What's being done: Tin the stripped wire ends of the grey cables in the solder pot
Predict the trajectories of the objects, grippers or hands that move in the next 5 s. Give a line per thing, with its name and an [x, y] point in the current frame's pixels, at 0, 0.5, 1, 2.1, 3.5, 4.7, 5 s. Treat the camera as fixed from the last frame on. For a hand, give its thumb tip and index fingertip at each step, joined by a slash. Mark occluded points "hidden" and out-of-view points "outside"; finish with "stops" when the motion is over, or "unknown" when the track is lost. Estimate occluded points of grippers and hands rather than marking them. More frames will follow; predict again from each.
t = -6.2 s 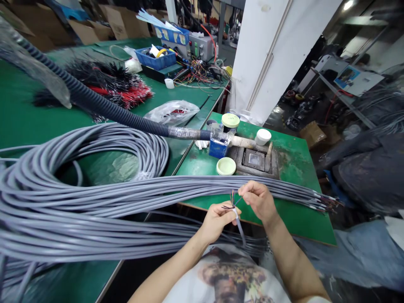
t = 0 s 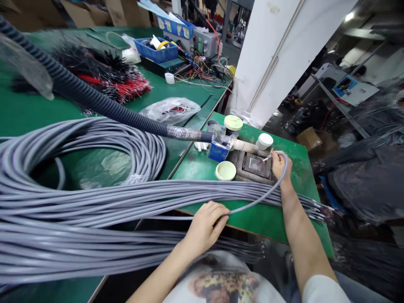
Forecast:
grey cable with stripped wire ends: [259, 200] [259, 199] [253, 211] [250, 232] [252, 223] stops
left hand: [227, 218]/[231, 215] [226, 216]/[231, 214] [236, 201]/[244, 203] [242, 213]/[243, 214] [247, 209]/[244, 215] [248, 224]/[249, 225] [233, 205]/[236, 200]
right hand: [274, 153]/[270, 154] [273, 153]/[269, 155] [259, 225]/[252, 220] [262, 245]/[249, 239] [251, 221]/[247, 228] [249, 217]/[246, 225] [249, 219]/[247, 229]

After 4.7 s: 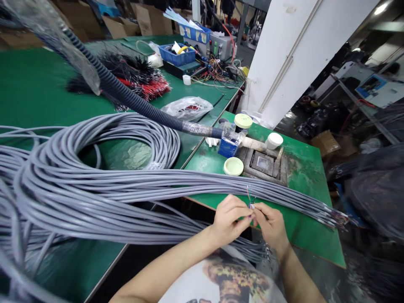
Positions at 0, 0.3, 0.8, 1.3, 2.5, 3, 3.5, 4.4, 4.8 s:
grey cable with stripped wire ends: [254, 212] [254, 214] [252, 215] [258, 205] [258, 224] [262, 212] [261, 211] [275, 212] [280, 212]
left hand: [251, 215]/[253, 216] [239, 197]/[242, 193] [246, 198]/[244, 202] [251, 199]/[248, 204] [247, 186]/[246, 188] [247, 202]/[249, 204] stops
right hand: [253, 210]/[250, 218] [253, 212]/[250, 221] [246, 214]/[247, 201] [255, 202]/[253, 194] [252, 183]/[250, 186] [239, 162]/[247, 169] [235, 163]/[240, 168] [268, 161]/[274, 167] [272, 162]/[277, 171]

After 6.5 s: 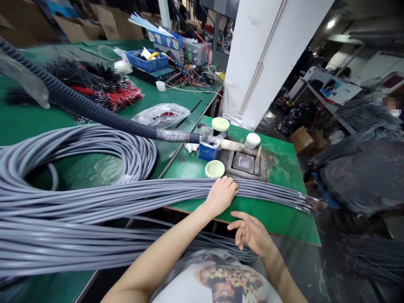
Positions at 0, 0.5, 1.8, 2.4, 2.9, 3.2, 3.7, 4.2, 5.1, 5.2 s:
grey cable with stripped wire ends: hidden [250, 214] [230, 214] [228, 214] [227, 212] [223, 218] [222, 219] [223, 218] [232, 210] [233, 207]
left hand: [238, 190]/[236, 190] [235, 218]/[238, 211] [220, 199]/[221, 197] [221, 194]/[219, 194] [217, 198]/[215, 206] [215, 197]/[215, 200] [214, 204]/[212, 204] [213, 206]/[211, 204] [229, 203]/[226, 204] [231, 203]/[227, 205]
right hand: [244, 214]/[233, 213] [253, 231]/[244, 224] [229, 217]/[229, 228] [226, 216]/[226, 226] [227, 215]/[223, 222] [222, 221]/[220, 228] [221, 223]/[222, 233] unknown

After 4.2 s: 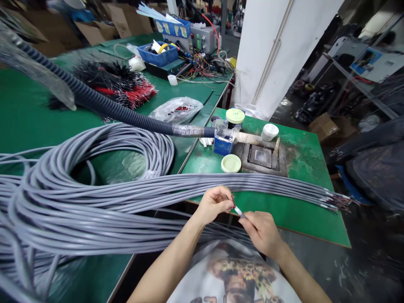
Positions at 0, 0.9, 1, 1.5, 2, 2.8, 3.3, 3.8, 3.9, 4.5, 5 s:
grey cable with stripped wire ends: [244, 216] [253, 208] [254, 205] [255, 197] [262, 221] [265, 207] [280, 203] [281, 205] [280, 205] [266, 208] [263, 208]
left hand: [233, 204]/[231, 202] [250, 201]/[245, 202] [252, 201]/[247, 202] [247, 201]/[242, 192] [239, 195]/[236, 189] [238, 199]/[242, 196] stops

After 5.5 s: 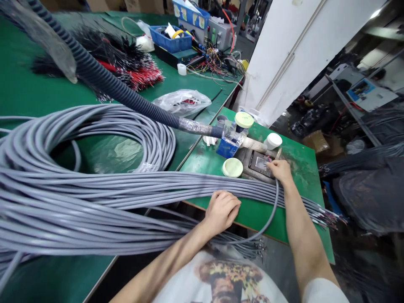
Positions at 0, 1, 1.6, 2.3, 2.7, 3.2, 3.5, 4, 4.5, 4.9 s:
grey cable with stripped wire ends: [271, 217] [271, 226] [266, 229] [264, 231] [265, 236] [262, 232] [261, 240] [260, 236] [257, 235] [296, 222]
left hand: [238, 206]/[242, 205] [254, 201]/[253, 191] [250, 192]/[249, 191] [253, 207]/[256, 206] [260, 220]/[261, 218] [259, 216]/[258, 216] [261, 222]/[261, 222] [257, 216]/[256, 214] [251, 203]/[252, 202] [243, 208]/[245, 204]
right hand: [268, 162]/[269, 169] [260, 187]/[262, 199] [255, 198]/[252, 205] [259, 212]/[256, 221] [259, 202]/[256, 212] [255, 201]/[255, 208] [276, 190]/[272, 196] [260, 201]/[259, 213] [259, 218]/[251, 212] [268, 181]/[262, 175]

